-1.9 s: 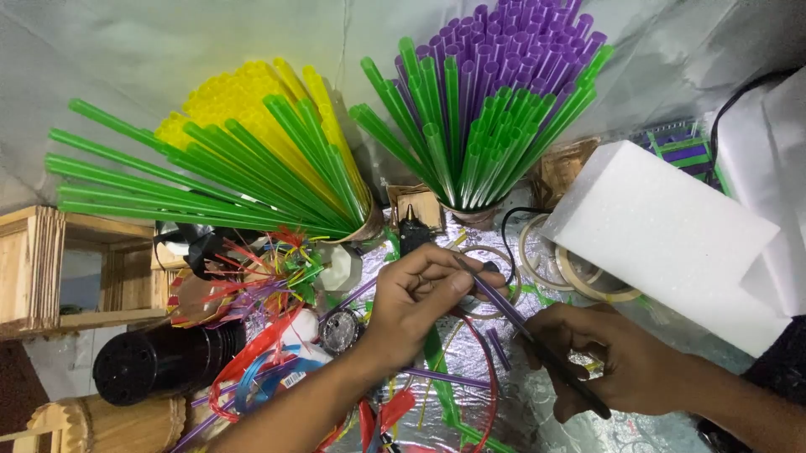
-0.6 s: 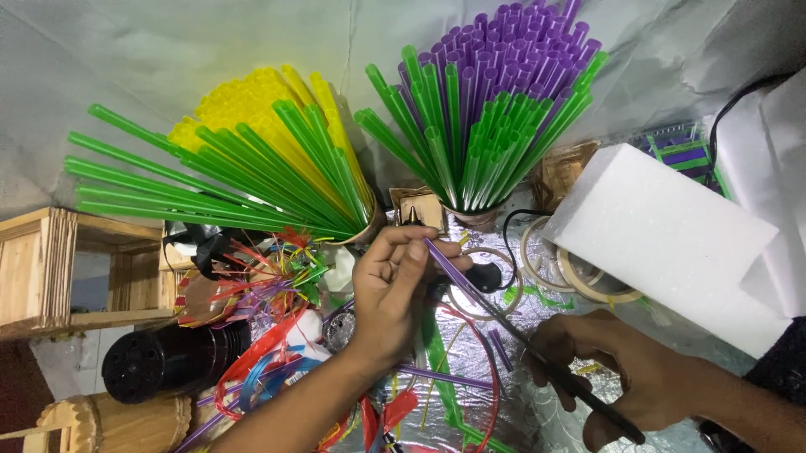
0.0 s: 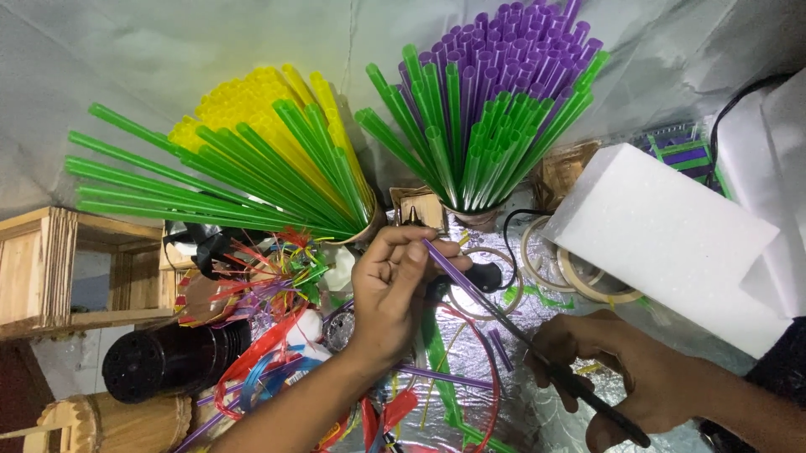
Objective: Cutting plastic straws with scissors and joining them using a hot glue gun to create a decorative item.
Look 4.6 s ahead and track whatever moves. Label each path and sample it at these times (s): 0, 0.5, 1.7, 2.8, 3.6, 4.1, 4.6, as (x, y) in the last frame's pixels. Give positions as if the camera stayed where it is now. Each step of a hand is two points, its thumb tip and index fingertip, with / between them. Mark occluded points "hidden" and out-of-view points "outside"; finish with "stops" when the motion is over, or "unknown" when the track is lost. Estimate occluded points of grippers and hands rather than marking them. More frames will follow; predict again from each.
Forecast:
short purple straw piece: (453, 273) (457, 276) (473, 286) stops
left hand: (422, 248)/(431, 236) (426, 251)/(437, 239) (447, 264)/(457, 254) stops
right hand: (600, 441)/(536, 375) (599, 443)/(537, 378) (590, 440)/(534, 369) (594, 436)/(535, 369) (591, 436)/(532, 364) (580, 434)/(532, 358) (584, 436)/(530, 356)

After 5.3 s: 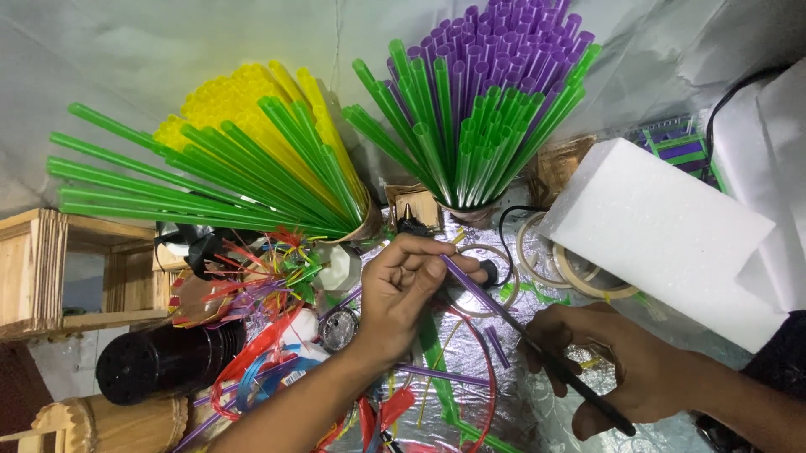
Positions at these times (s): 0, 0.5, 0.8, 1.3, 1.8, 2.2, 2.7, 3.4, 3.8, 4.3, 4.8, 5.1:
right hand: (580, 432)/(527, 360) (577, 430)/(528, 359) (578, 431)/(529, 361) (577, 430)/(528, 358) (570, 429)/(526, 343) (564, 432)/(526, 344) (563, 430)/(528, 351) (552, 426)/(525, 349) stops

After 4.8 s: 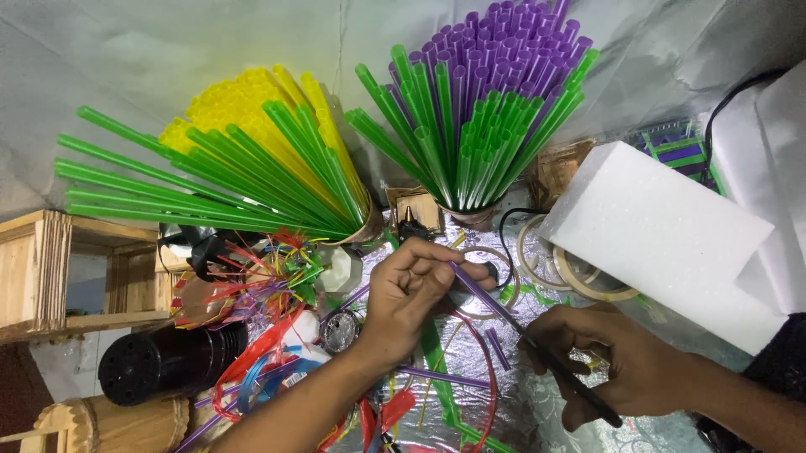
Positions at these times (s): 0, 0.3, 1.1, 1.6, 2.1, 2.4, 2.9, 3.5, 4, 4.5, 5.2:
black scissors: (543, 352) (541, 350) (542, 351) (545, 353) (542, 351) (542, 351) (543, 351) (542, 351) (545, 353) (553, 366) (552, 366)
short purple straw piece: (480, 291) (479, 290) (481, 293) (489, 299) (488, 297) (487, 297) (491, 300) (492, 301) (492, 302) (448, 264) (459, 272)
left hand: (450, 271)/(460, 261) (447, 269)/(458, 260) (456, 276)/(461, 265) (465, 280)/(473, 272) (460, 279)/(472, 269) (460, 278)/(475, 268) (465, 282)/(478, 274) (467, 284)/(480, 276) (473, 290)/(480, 275) (424, 254)/(431, 233) (438, 261)/(448, 243)
right hand: (559, 430)/(526, 346) (554, 426)/(526, 347) (551, 426)/(525, 347) (554, 431)/(527, 351) (548, 426)/(526, 348) (553, 426)/(524, 343) (554, 428)/(525, 347) (550, 425)/(524, 345) (565, 436)/(527, 350) (594, 444)/(533, 366) (590, 446)/(527, 361)

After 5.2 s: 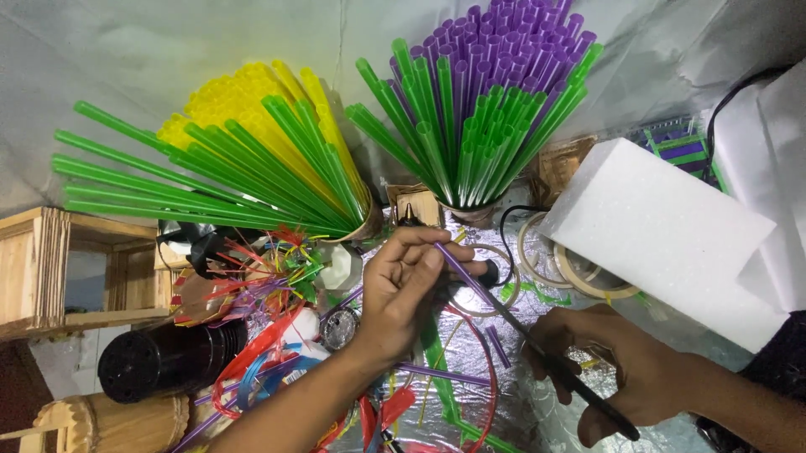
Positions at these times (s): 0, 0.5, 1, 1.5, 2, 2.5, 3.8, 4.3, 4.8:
black scissors: (553, 364) (550, 361) (551, 361) (550, 360) (550, 360) (549, 359) (544, 354) stops
right hand: (591, 443)/(527, 359) (588, 440)/(529, 362) (586, 439)/(533, 367) (586, 441)/(536, 369) (587, 440)/(535, 367) (582, 437)/(531, 358) (562, 432)/(529, 350) (553, 432)/(527, 348) (553, 427)/(528, 346)

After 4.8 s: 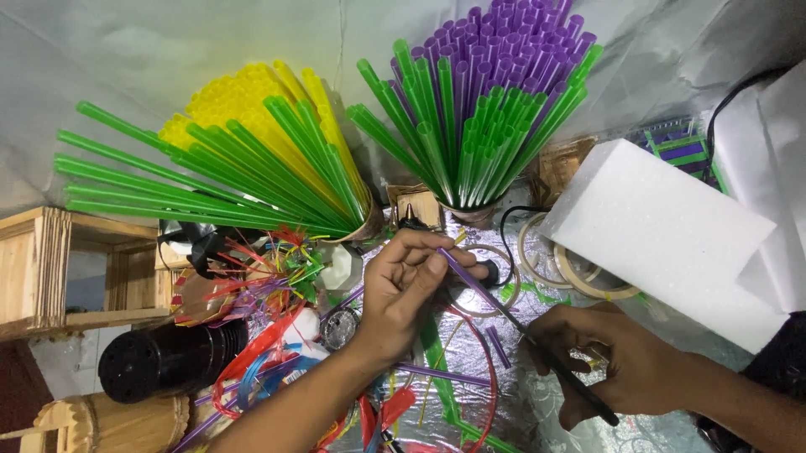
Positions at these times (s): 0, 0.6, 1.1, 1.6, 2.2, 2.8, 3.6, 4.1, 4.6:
short purple straw piece: (462, 273) (466, 278) (472, 282) (473, 283) (474, 285) (480, 288) (480, 288) (487, 294) (487, 293)
left hand: (442, 263)/(450, 248) (445, 265)/(453, 252) (453, 273)/(462, 256) (451, 271)/(461, 256) (447, 268)/(460, 257) (454, 272)/(466, 260) (453, 272)/(465, 260) (462, 278)/(475, 268) (459, 276)/(474, 266)

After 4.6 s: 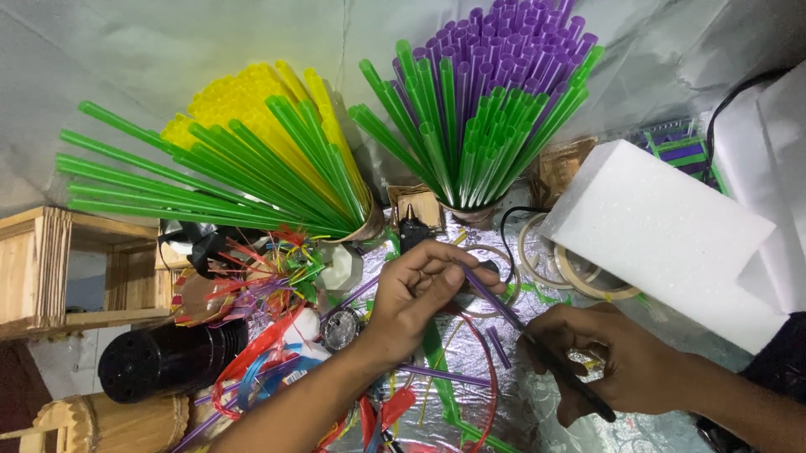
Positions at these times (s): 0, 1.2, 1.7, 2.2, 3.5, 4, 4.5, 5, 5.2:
black scissors: (543, 350) (542, 350) (545, 353) (551, 359) stops
short purple straw piece: (487, 293) (493, 299) (486, 293) (463, 272) (462, 266) (462, 266) (464, 267) (469, 272) (469, 272)
left hand: (460, 276)/(475, 266) (467, 280)/(478, 273) (465, 280)/(474, 265) (439, 260)/(447, 244) (438, 257)/(443, 242) (438, 258)/(443, 243) (437, 257)/(444, 241) (442, 259)/(450, 246) (442, 259)/(449, 246)
right hand: (551, 422)/(524, 344) (548, 421)/(525, 348) (564, 435)/(527, 351) (584, 437)/(530, 357) (590, 441)/(533, 358) (590, 437)/(535, 360) stops

